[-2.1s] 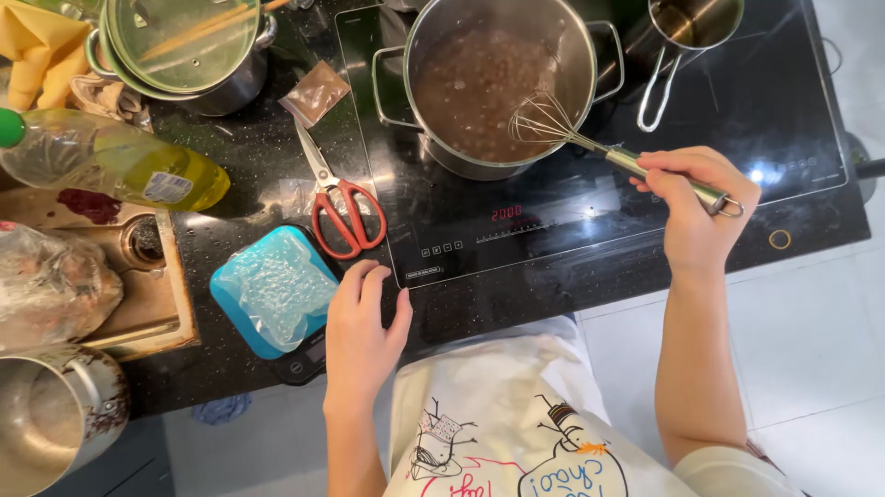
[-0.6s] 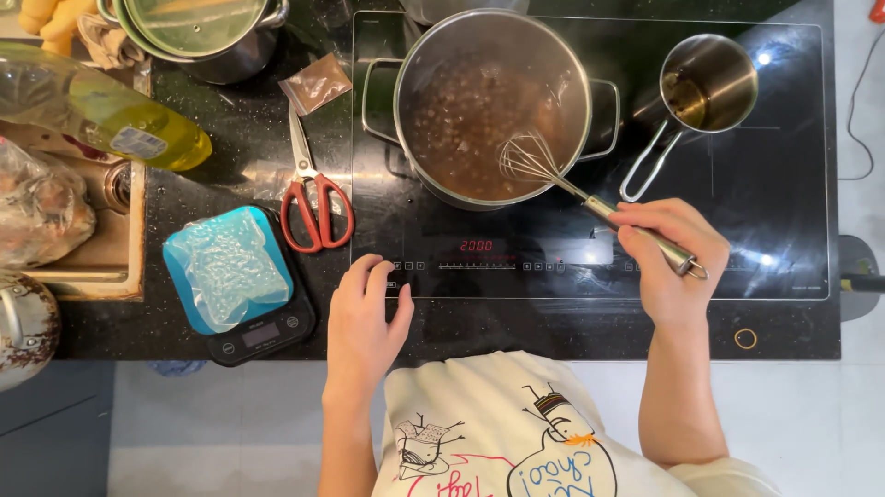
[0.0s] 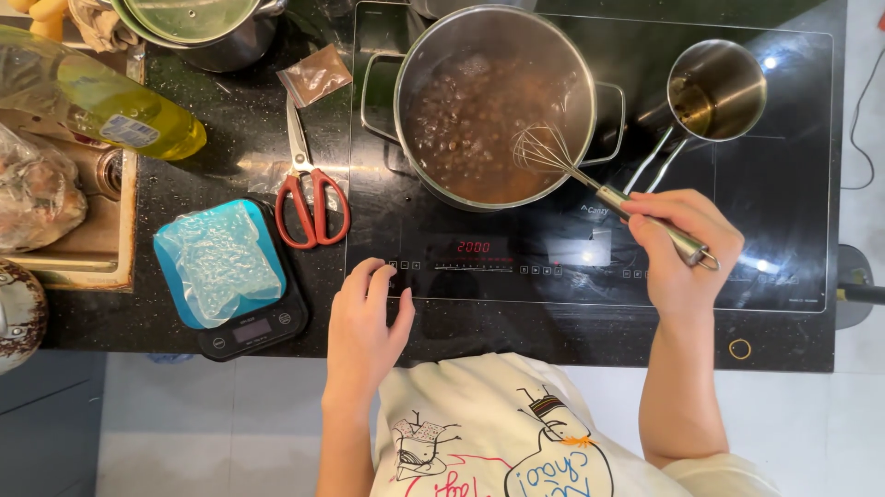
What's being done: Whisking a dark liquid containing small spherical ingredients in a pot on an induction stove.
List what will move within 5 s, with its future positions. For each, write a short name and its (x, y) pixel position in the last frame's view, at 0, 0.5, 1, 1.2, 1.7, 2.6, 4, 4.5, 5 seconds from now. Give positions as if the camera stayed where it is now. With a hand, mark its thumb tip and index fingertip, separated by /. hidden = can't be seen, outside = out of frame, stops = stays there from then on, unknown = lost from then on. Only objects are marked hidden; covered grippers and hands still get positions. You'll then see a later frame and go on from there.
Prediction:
stainless steel wire whisk: (606, 195) (609, 185) (599, 156) (589, 145) (543, 129) (592, 178) (604, 132) (535, 117) (567, 182)
right hand: (638, 218)/(632, 200) (640, 207)/(635, 197) (623, 174)/(620, 158) (611, 162)/(604, 153) (564, 147)/(559, 133) (618, 200)/(612, 189) (630, 144)/(621, 136) (554, 133)/(546, 120) (596, 188)/(584, 177)

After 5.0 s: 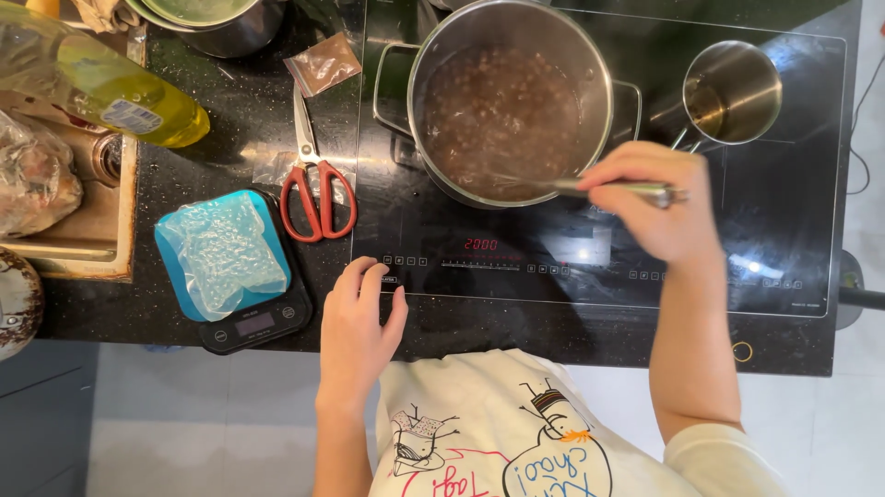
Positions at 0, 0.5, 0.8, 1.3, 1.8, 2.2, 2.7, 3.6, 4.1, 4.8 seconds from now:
stainless steel wire whisk: (570, 186) (567, 112) (520, 170) (618, 139) (532, 160) (614, 138) (530, 154) (632, 129) (622, 157) (565, 174)
right hand: (598, 193)/(587, 181) (583, 127)/(578, 115) (543, 190)/(536, 175) (644, 145)/(637, 140) (557, 177)/(549, 162) (641, 147)/(632, 141) (555, 172)/(545, 155) (659, 146)/(655, 128) (649, 169)/(642, 160) (596, 186)/(586, 173)

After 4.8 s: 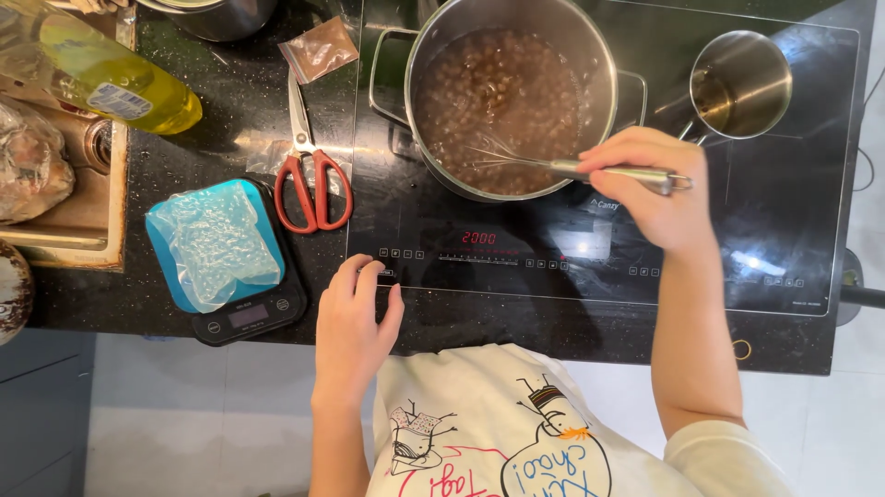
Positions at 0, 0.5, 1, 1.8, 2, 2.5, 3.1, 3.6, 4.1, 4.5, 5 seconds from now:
stainless steel wire whisk: (567, 167) (543, 122) (614, 151) (648, 154) (616, 165) (615, 162) (600, 176) (579, 171) (585, 154) (555, 179) (607, 156)
right hand: (598, 179)/(589, 165) (561, 146)/(553, 128) (639, 162)/(629, 157) (703, 176)/(695, 157) (651, 181)/(643, 169) (650, 179)/(641, 167) (623, 197)/(620, 177) (596, 194)/(590, 179) (601, 177)/(597, 167) (578, 202)/(572, 186) (628, 176)/(625, 164)

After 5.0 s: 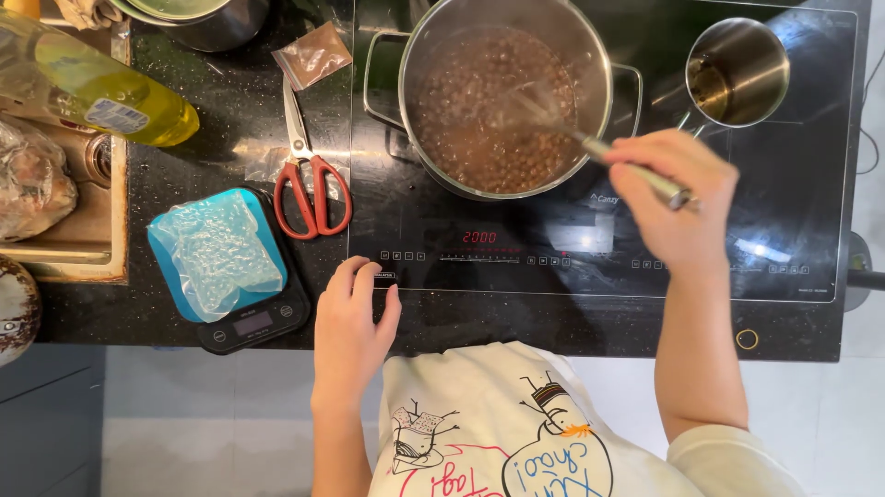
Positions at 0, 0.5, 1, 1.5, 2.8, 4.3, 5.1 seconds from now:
stainless steel wire whisk: (597, 149) (552, 68) (569, 154) (570, 65) (579, 151) (616, 166) (597, 162)
right hand: (619, 168)/(615, 157) (578, 85)/(568, 73) (595, 153)/(583, 142) (596, 76)/(584, 67) (607, 151)/(591, 138) (651, 199)/(650, 185) (618, 188)/(616, 171)

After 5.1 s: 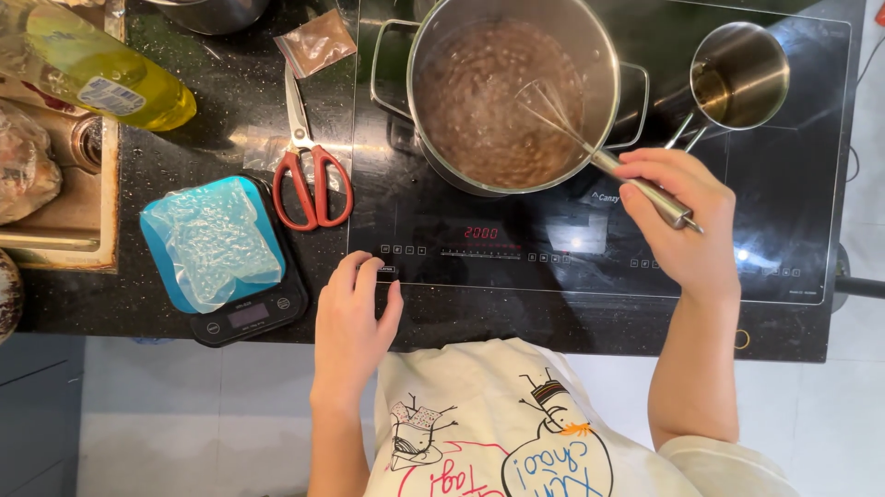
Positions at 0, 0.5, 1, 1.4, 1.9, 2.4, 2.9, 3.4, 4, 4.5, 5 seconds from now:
stainless steel wire whisk: (604, 162) (617, 158) (609, 162) (605, 174) (565, 181) (525, 134) (567, 173) (621, 97) (545, 148) (607, 93) (556, 166)
right hand: (624, 188)/(622, 170) (641, 182)/(639, 170) (632, 184)/(629, 171) (629, 195)/(624, 177) (589, 199)/(585, 183) (547, 152)/(541, 137) (597, 189)/(588, 172) (648, 111)/(645, 93) (574, 157)/(564, 141) (625, 107)/(622, 98) (582, 180)/(569, 164)

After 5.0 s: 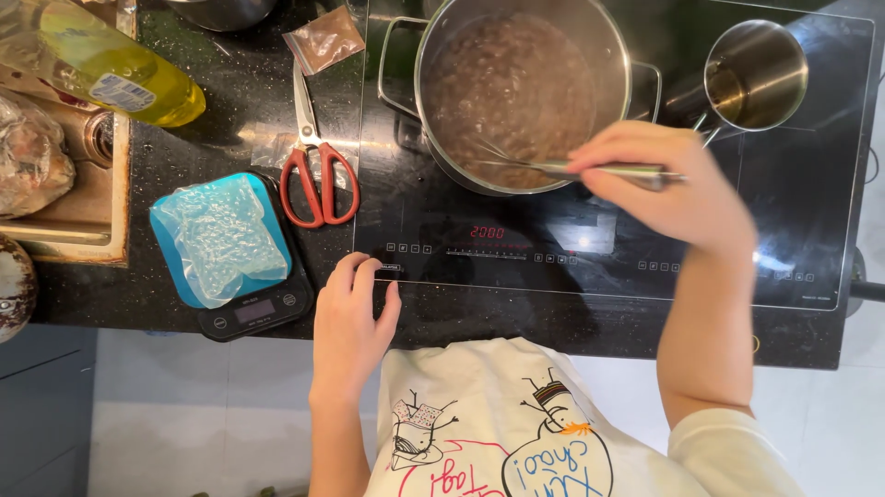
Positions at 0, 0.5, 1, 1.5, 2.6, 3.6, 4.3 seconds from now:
stainless steel wire whisk: (561, 168) (661, 151) (613, 163) (602, 165) (604, 153) (599, 161) (617, 164)
right hand: (587, 183)/(574, 166) (698, 167)/(697, 154) (632, 184)/(624, 166) (621, 200)/(608, 180) (621, 194)/(610, 175) (619, 191)/(608, 176) (640, 194)/(629, 175)

